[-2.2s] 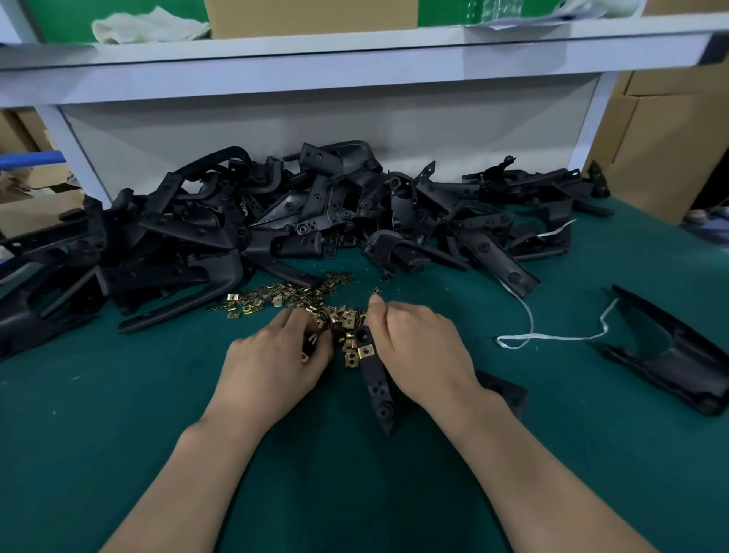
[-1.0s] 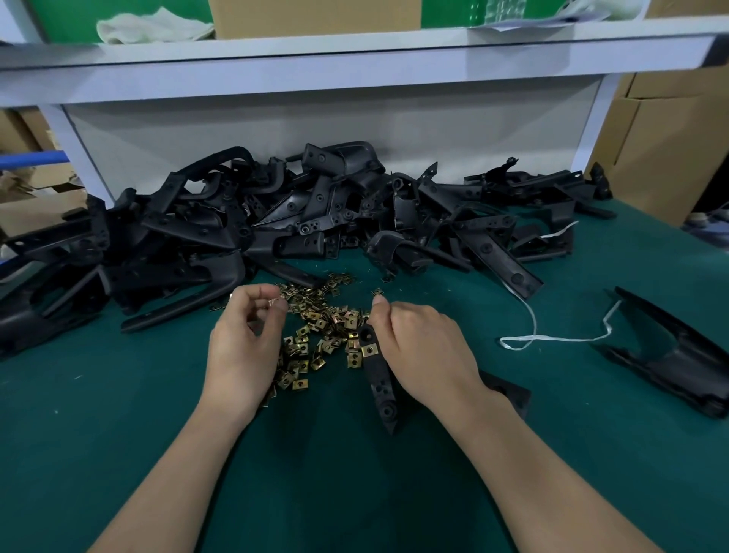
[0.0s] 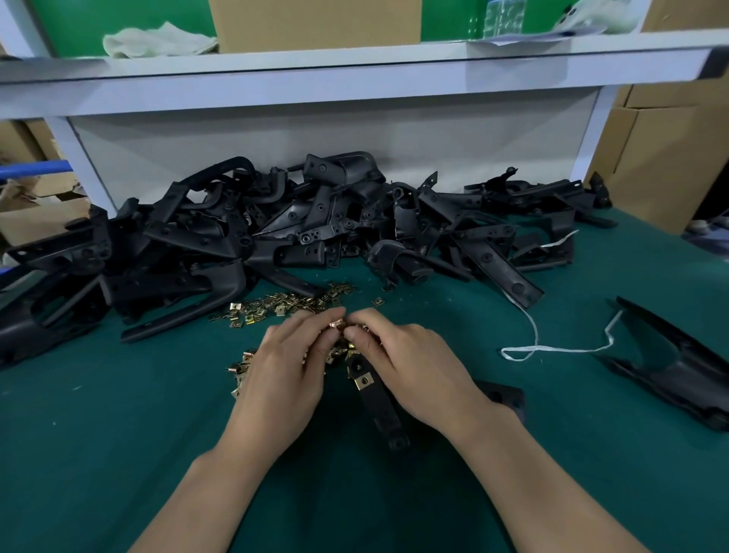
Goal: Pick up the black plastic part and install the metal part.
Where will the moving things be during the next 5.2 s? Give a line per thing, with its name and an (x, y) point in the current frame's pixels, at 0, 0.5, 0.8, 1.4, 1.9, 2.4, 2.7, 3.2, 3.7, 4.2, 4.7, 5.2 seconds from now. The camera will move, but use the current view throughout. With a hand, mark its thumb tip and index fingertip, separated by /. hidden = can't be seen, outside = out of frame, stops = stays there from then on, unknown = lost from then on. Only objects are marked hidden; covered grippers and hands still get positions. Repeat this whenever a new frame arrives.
black plastic handle part: (382, 405) (381, 402) (382, 402) (383, 409) (383, 401) (381, 407) (381, 409) (382, 408) (393, 402) (395, 389) (387, 406) (385, 408)
brass metal clip: (337, 324) (344, 325) (341, 331) (343, 331) (345, 329) (346, 330) (346, 329) (345, 330) (325, 336) (325, 325) (338, 332) (342, 334)
left hand: (332, 335)/(342, 307) (338, 338)/(341, 319) (337, 344)/(342, 330) (339, 351)/(336, 339) (340, 344)/(342, 327) (340, 348)/(338, 335) (342, 350)/(338, 340) (343, 352)/(338, 340) (326, 348)/(323, 340) (325, 340)/(329, 339) (333, 341)/(343, 347) (340, 348)/(354, 342)
right hand: (349, 330)/(344, 322) (350, 330)/(351, 326) (346, 336)/(345, 322) (345, 335)/(345, 332) (349, 335)/(345, 326) (348, 336)/(347, 325) (348, 339)/(350, 329) (347, 342)/(351, 332) (360, 334)/(366, 330) (371, 325)/(364, 305) (344, 340)/(340, 325) (343, 343)/(345, 331)

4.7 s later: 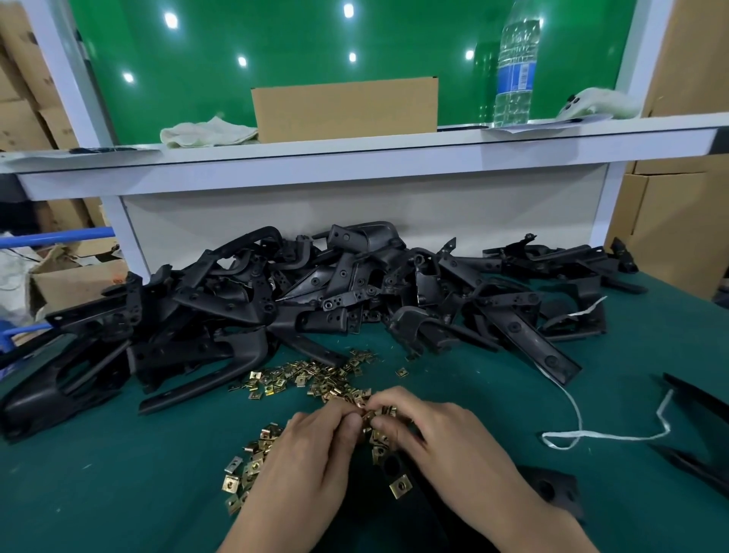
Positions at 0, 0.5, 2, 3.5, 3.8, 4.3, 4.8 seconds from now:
black plastic handle part: (419, 505) (418, 508) (425, 453) (428, 444) stops
brass metal clip: (364, 413) (369, 415) (369, 417) (400, 431) (402, 437) (410, 449) (417, 460)
left hand: (360, 425)/(369, 430) (367, 432)/(382, 424) (369, 431)/(373, 408) (396, 444)/(402, 427) (394, 452)/(403, 434) (406, 466)/(408, 444) (409, 475)/(415, 455)
right hand: (371, 423)/(365, 403) (369, 426)/(371, 411) (419, 370)/(447, 428) (423, 363)/(448, 425) stops

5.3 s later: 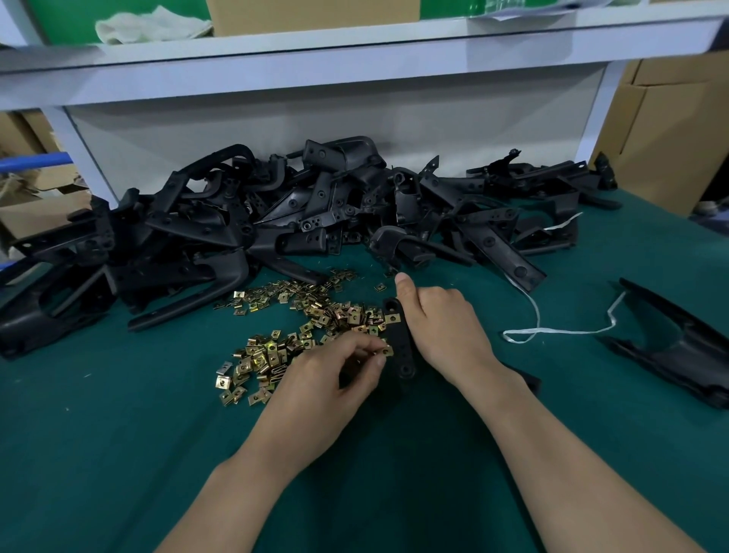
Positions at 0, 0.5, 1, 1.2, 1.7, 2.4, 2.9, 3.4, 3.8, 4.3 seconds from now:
left hand: (380, 364)/(384, 350) (381, 364)/(390, 350) (380, 357)/(389, 343) (382, 358)/(390, 342) (382, 348)/(392, 333) (383, 347)/(387, 340) (383, 346)/(383, 339) (383, 347)/(386, 341) stops
right hand: (399, 271)/(421, 326) (398, 273)/(419, 326) (399, 273)/(418, 319) (404, 270)/(407, 312) (414, 262)/(409, 313) (426, 255)/(389, 279) (425, 259)/(390, 284) stops

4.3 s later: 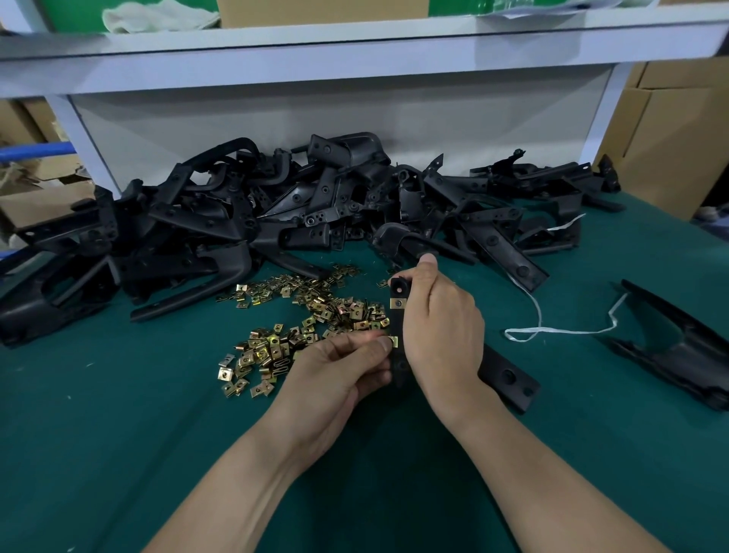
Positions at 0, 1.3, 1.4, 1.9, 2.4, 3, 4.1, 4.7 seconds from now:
black plastic handle part: (399, 328) (389, 320) (384, 315) (378, 312) (380, 312) (384, 309) (375, 320) (376, 318)
brass metal clip: (393, 341) (373, 328) (372, 318) (376, 322) (376, 322) (378, 320) hidden hidden
left hand: (389, 346)/(393, 339) (404, 343)/(385, 308) (393, 338)/(375, 309) (383, 338)/(376, 309) (384, 340)/(374, 312) (388, 337)/(384, 317) (365, 324)/(380, 341) (370, 323)/(383, 341)
right hand: (431, 258)/(392, 279) (420, 249)/(404, 283) (412, 250)/(402, 276) (410, 253)/(399, 276) (411, 256)/(397, 282) (419, 254)/(400, 279) (408, 267)/(376, 287) (398, 261)/(368, 295)

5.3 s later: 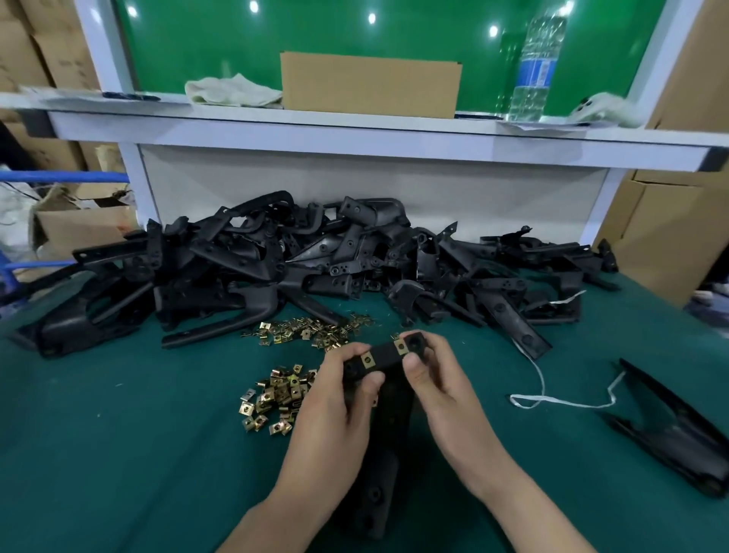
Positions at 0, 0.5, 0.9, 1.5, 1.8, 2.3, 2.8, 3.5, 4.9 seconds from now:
black plastic handle part: (391, 405) (390, 415) (390, 404) (429, 410) (430, 418) (406, 422) (405, 427) (387, 329) (528, 408)
brass metal clip: (368, 360) (373, 370) (381, 361) (409, 352) (377, 367) (364, 368) (367, 368) (363, 368) hidden
left hand: (381, 376)/(377, 350) (382, 378)/(380, 366) (388, 376)/(372, 333) (356, 370)/(370, 336) (370, 396)/(379, 365) (350, 397)/(369, 354) (339, 396)/(371, 358) (367, 380)/(366, 343) (426, 402)/(431, 382)
right hand: (406, 350)/(393, 341) (401, 367)/(393, 356) (403, 362)/(392, 338) (403, 365)/(416, 355) (383, 382)/(378, 344) (390, 382)/(390, 352) (395, 388)/(394, 358) (383, 379)/(391, 347) (439, 436)/(429, 407)

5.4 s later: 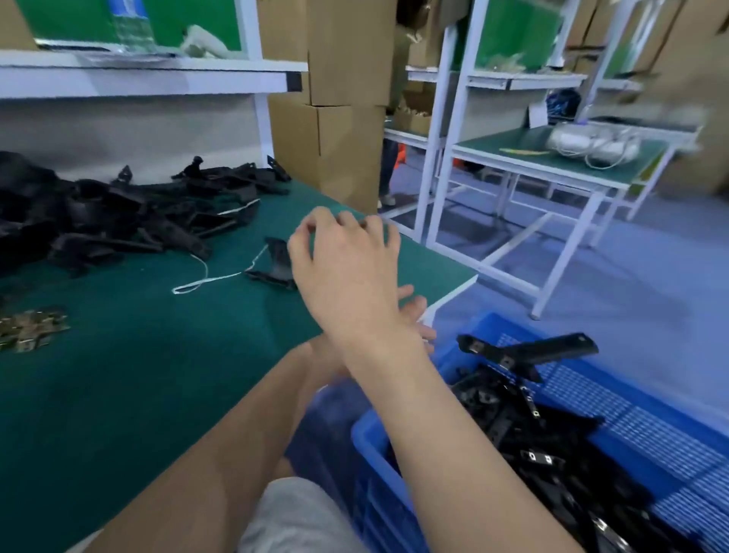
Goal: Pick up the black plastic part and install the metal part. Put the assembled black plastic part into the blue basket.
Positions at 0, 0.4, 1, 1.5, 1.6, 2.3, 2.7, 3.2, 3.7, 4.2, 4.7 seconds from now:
black plastic handle part: (85, 248) (85, 248) (85, 248) (85, 248) (87, 250) (106, 221) (76, 239) (76, 261) (91, 262) (67, 317) (67, 316)
right hand: (310, 225)/(316, 233) (251, 278)/(250, 260) (74, 324)/(85, 286) (113, 264)/(124, 229) (116, 262)/(129, 241) (86, 244)/(104, 241) (62, 285)/(73, 299) (103, 276)/(65, 265) (39, 287)/(59, 275) outside/(66, 324) (11, 360)/(55, 320)

